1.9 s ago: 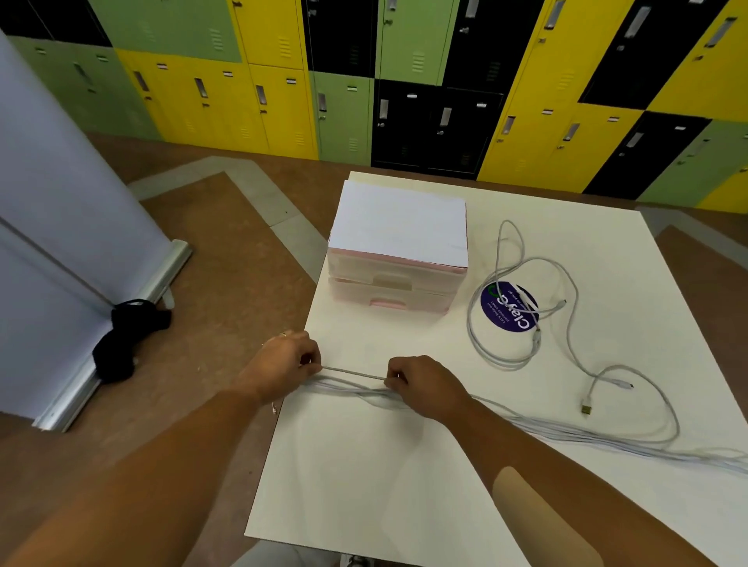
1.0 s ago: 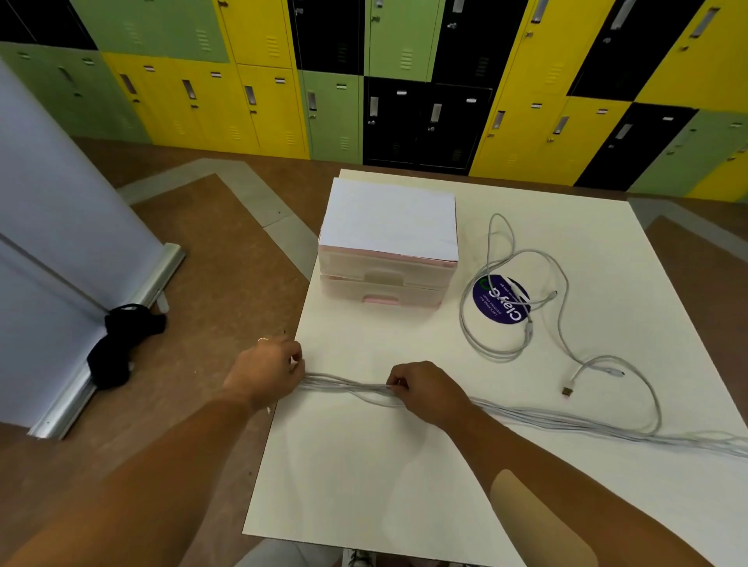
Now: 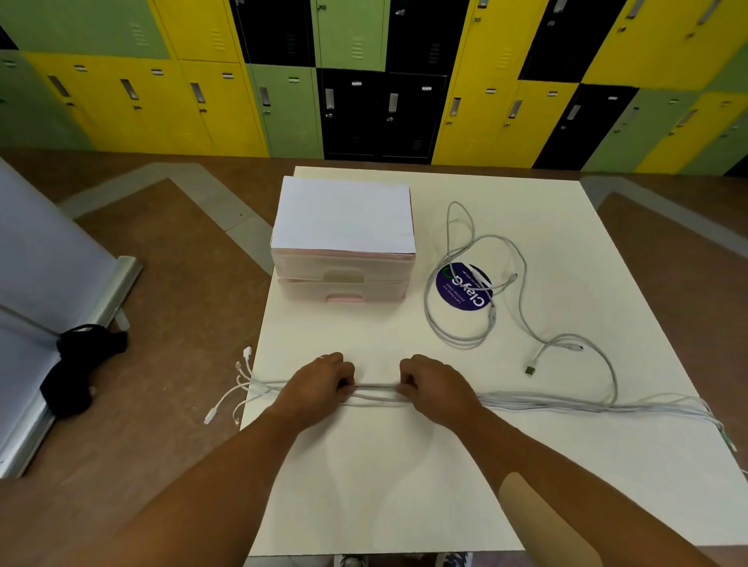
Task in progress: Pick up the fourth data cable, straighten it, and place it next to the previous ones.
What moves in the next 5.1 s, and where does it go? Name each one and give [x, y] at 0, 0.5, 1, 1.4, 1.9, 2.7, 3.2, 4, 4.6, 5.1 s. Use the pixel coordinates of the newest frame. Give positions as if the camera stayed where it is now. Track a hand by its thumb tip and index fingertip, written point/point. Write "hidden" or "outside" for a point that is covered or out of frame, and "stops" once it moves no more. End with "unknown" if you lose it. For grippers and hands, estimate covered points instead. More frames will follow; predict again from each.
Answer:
grey data cable: [482, 395] [475, 394] [485, 392] [495, 391] [499, 394] [500, 392] [493, 389] [515, 392] stops
left hand: [351, 384]/[346, 388] [346, 385]/[346, 388] [386, 384]/[382, 375] [439, 389]/[441, 390] [437, 391]/[440, 392] [447, 389]/[445, 393] [445, 390]/[443, 394] [507, 394]/[509, 396] stops
right hand: [400, 383]/[408, 386] [425, 383]/[433, 389] [446, 389]/[449, 392] [454, 387]/[454, 392] [482, 395]/[478, 397] [487, 391]/[499, 397] [521, 391]/[527, 397] [522, 391]/[524, 396] [550, 397]/[565, 404] [601, 399]/[600, 400]

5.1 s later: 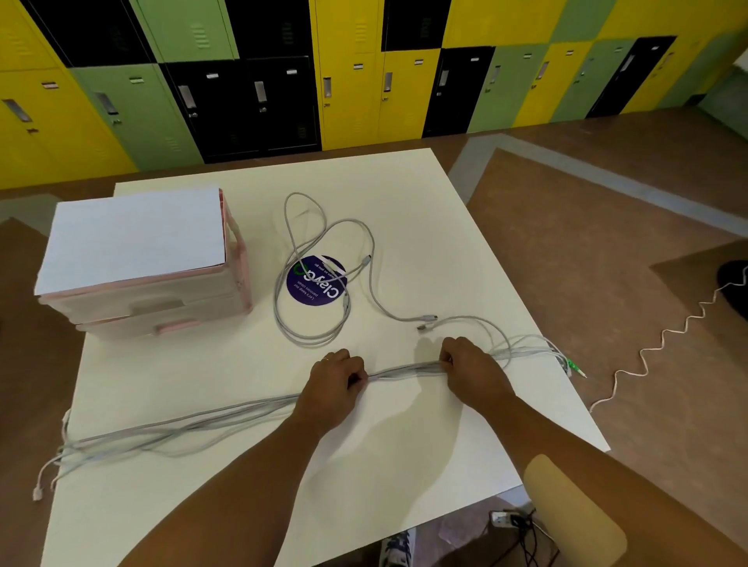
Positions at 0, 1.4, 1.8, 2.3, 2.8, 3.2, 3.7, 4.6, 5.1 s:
grey data cable: [368, 376] [365, 383] [358, 382] [353, 383] [350, 383] [349, 384] [349, 384] hidden hidden
bundle of grey data cables: [318, 395] [318, 395] [318, 395] [318, 395] [318, 395] [318, 395] [318, 395] [335, 392] [336, 384]
left hand: [361, 380]/[359, 383] [437, 363]/[434, 368] [455, 366]/[453, 363] [444, 367]/[447, 367] [438, 364]/[443, 365] [438, 365]/[443, 364] [435, 365]/[441, 365] [473, 351]/[477, 342] [461, 348]/[447, 355]
right hand: [451, 363]/[448, 365] [484, 359]/[498, 361] [463, 365]/[474, 370] [508, 350]/[510, 352] [541, 347]/[526, 339] [533, 344]/[540, 346] [552, 351]/[555, 355] [567, 356]/[557, 353] [568, 350]/[559, 344]

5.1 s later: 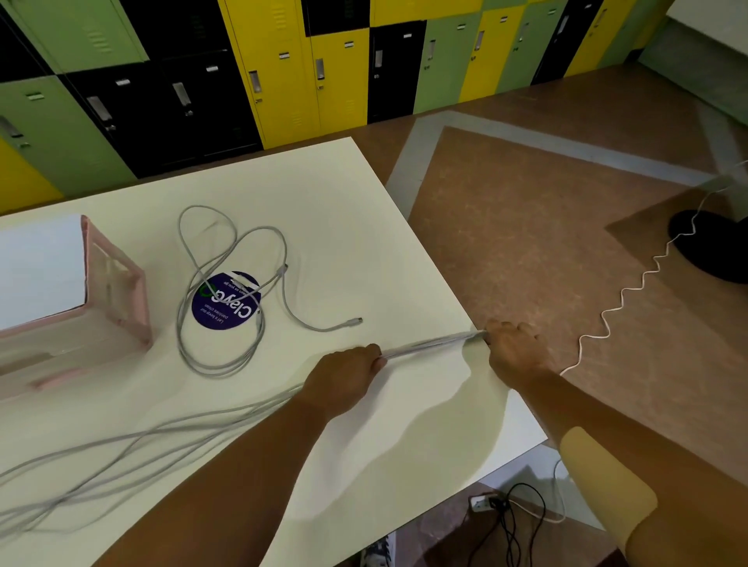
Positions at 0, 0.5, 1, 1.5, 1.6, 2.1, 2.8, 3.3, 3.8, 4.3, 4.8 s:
bundle of grey data cables: [245, 417] [236, 428] [236, 433] [226, 421] [225, 421] [228, 426] [222, 414] [221, 426] [211, 428] [206, 431] [205, 443]
left hand: [381, 355]/[369, 364] [377, 359]/[374, 366] [367, 363]/[359, 373] [286, 386]/[283, 395] [278, 388]/[277, 398] [277, 386]/[281, 396] [210, 417]/[208, 429] [192, 432]/[192, 442] [164, 441]/[155, 457] [75, 469]/[67, 486] [68, 477]/[62, 495]
right hand: [499, 339]/[492, 332] [469, 339]/[451, 310] [401, 360]/[394, 363] [405, 355]/[394, 355] [403, 356]/[392, 353] [321, 392]/[316, 362] [321, 378]/[309, 382] [272, 414]/[262, 394] [201, 430]/[211, 436] [167, 443]/[196, 449] [96, 476]/[102, 474]

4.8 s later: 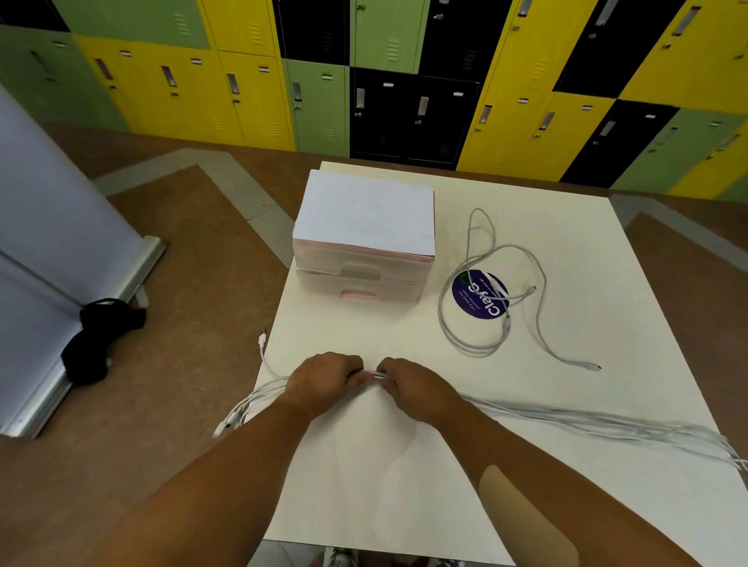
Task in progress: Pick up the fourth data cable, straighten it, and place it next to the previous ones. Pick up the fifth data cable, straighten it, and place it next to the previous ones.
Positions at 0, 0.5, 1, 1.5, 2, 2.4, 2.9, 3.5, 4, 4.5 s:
grey data cable: [469, 275] [469, 275] [469, 275] [469, 275] [469, 275] [469, 275] [469, 275] [502, 285] [509, 301] [514, 320]
left hand: [366, 370]/[351, 380] [343, 364]/[314, 373] [313, 364]/[274, 374] [299, 361]/[304, 358] [302, 371]/[291, 369] [372, 347]/[363, 350] [449, 324]/[460, 312] [481, 240]/[498, 230] [532, 269]/[539, 263] [480, 273]/[490, 258]
right hand: [383, 380]/[379, 380] [383, 370]/[392, 384] [381, 372]/[391, 382] [392, 376]/[391, 377] [387, 374]/[389, 372] [437, 342]/[435, 343] [482, 343]/[484, 345] [529, 291]/[536, 305] [557, 262]/[525, 273] [544, 227]/[530, 230]

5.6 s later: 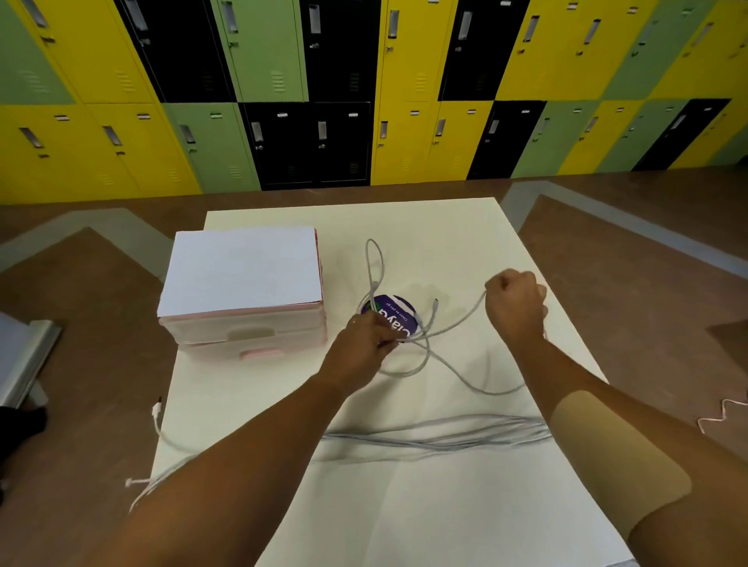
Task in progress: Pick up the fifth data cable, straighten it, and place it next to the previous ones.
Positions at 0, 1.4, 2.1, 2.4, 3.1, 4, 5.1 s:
grey data cable: [456, 333] [443, 338] [423, 378] [404, 380] [384, 391] [367, 401] [426, 404]
left hand: [395, 341]/[403, 334] [312, 366]/[312, 383] [262, 414]/[259, 419] [207, 433]/[209, 437] [162, 470]/[162, 469] [227, 454]/[230, 439] [262, 439]/[265, 441]
right hand: [500, 284]/[489, 289] [390, 358]/[389, 367] [276, 424]/[278, 428] [269, 436]/[261, 445] [263, 439]/[271, 444] [274, 442]/[273, 447] [338, 432]/[359, 439]

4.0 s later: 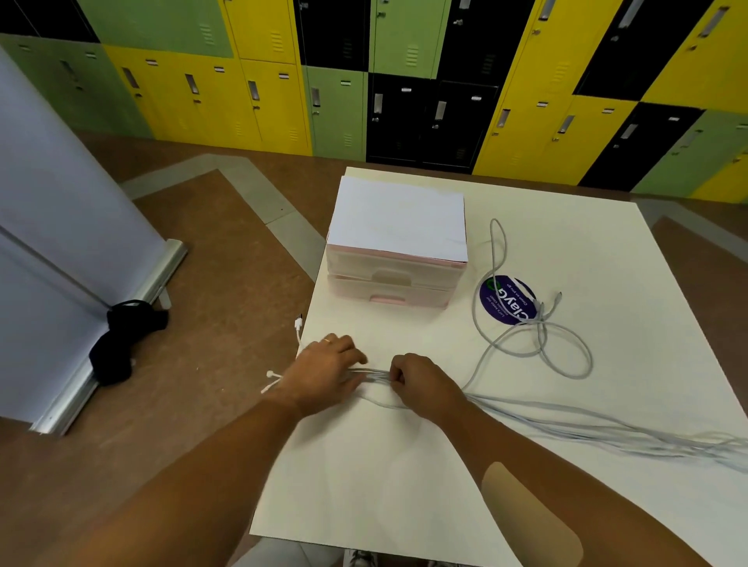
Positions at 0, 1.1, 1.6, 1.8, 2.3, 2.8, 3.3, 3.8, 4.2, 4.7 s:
grey data cable: [477, 369] [540, 388] [503, 401] [502, 403] [511, 401] [512, 403] [519, 404] [525, 405] [532, 406] [527, 410]
left hand: [363, 375]/[363, 363] [387, 372]/[389, 375] [385, 373]/[385, 378] [388, 371]/[394, 371] [494, 417]/[498, 403] [490, 408]/[494, 407] [488, 407]/[492, 405] [493, 400]/[489, 403] [572, 421]/[569, 406] [569, 422]/[567, 423]
right hand: [397, 378]/[395, 382] [458, 386]/[477, 397] [501, 403]/[504, 409] [504, 404]/[500, 406] [505, 402]/[507, 407] [511, 406]/[519, 411] [533, 410]/[551, 421] [588, 425]/[587, 428] [590, 423]/[585, 426] [598, 427]/[609, 434]

